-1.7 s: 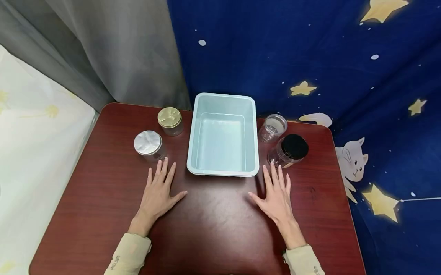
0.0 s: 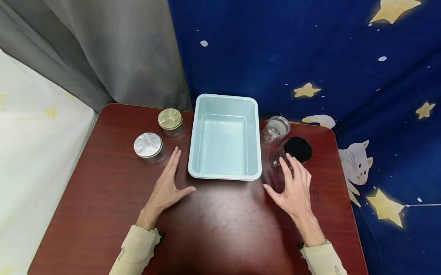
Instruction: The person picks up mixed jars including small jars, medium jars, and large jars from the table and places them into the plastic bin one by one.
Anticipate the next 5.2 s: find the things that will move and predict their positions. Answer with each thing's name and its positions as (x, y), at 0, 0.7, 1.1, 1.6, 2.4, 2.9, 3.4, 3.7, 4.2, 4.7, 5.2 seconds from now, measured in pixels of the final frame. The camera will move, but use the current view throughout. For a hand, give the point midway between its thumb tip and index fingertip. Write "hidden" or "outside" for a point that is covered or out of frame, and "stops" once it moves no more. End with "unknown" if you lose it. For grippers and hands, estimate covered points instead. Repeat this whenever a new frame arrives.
left hand: (184, 171) (188, 160) (192, 159) (195, 158) (196, 155) stops
right hand: (269, 173) (277, 165) (283, 162) (290, 159) (293, 153) (295, 153) (293, 153) (293, 154) (293, 154) (294, 151) (296, 148)

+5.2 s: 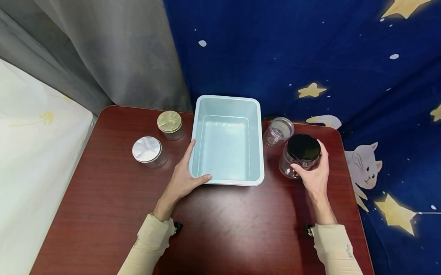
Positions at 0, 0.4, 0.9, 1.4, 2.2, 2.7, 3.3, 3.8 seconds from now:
large clear jar with black lid: (300, 156) (298, 155) (293, 154) (290, 150) (283, 143) (276, 137) (270, 130) (266, 126)
right hand: (301, 152) (300, 149) (294, 146) (294, 140) (281, 129) (273, 123) (263, 118) (254, 116)

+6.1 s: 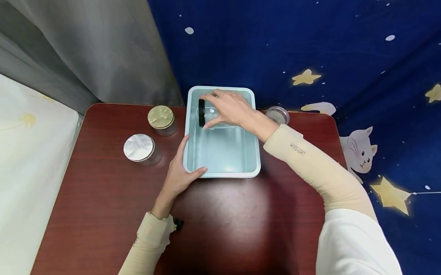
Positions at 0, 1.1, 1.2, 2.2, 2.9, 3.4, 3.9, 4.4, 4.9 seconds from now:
large clear jar with black lid: (223, 115) (216, 113) (216, 112) (217, 117) (217, 117) (217, 119) (216, 121) (217, 120) (217, 152)
right hand: (197, 113) (190, 107) (190, 107) (194, 111) (194, 114) (195, 116) (194, 119) (195, 117) (194, 115)

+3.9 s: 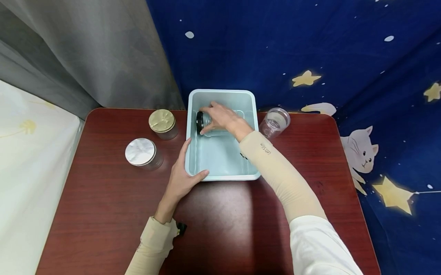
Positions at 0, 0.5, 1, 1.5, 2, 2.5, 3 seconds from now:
large clear jar with black lid: (219, 123) (219, 122) (220, 154) stops
right hand: (196, 121) (196, 120) (196, 118) (195, 115) (195, 109) (199, 103) (204, 102)

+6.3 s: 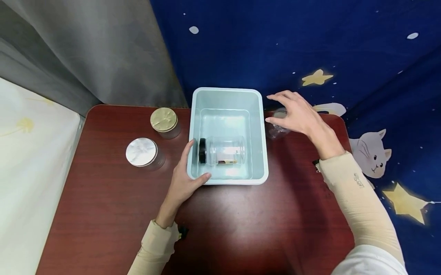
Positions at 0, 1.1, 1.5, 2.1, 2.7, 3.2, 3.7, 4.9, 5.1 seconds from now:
right hand: (264, 108) (279, 112) (281, 114) (282, 118) stops

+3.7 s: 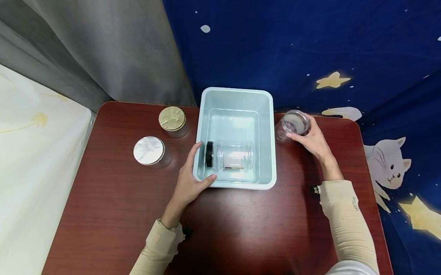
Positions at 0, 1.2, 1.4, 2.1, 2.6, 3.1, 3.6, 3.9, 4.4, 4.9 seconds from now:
clear jar with transparent lid: (293, 125) (294, 127) (295, 127) (300, 126) (301, 123) (302, 122) (302, 118) (300, 119) (299, 116) (298, 116)
right hand: (292, 123) (294, 121) (295, 121) (299, 117) (301, 113) (303, 112) (302, 108) (301, 109) (297, 108) (293, 107)

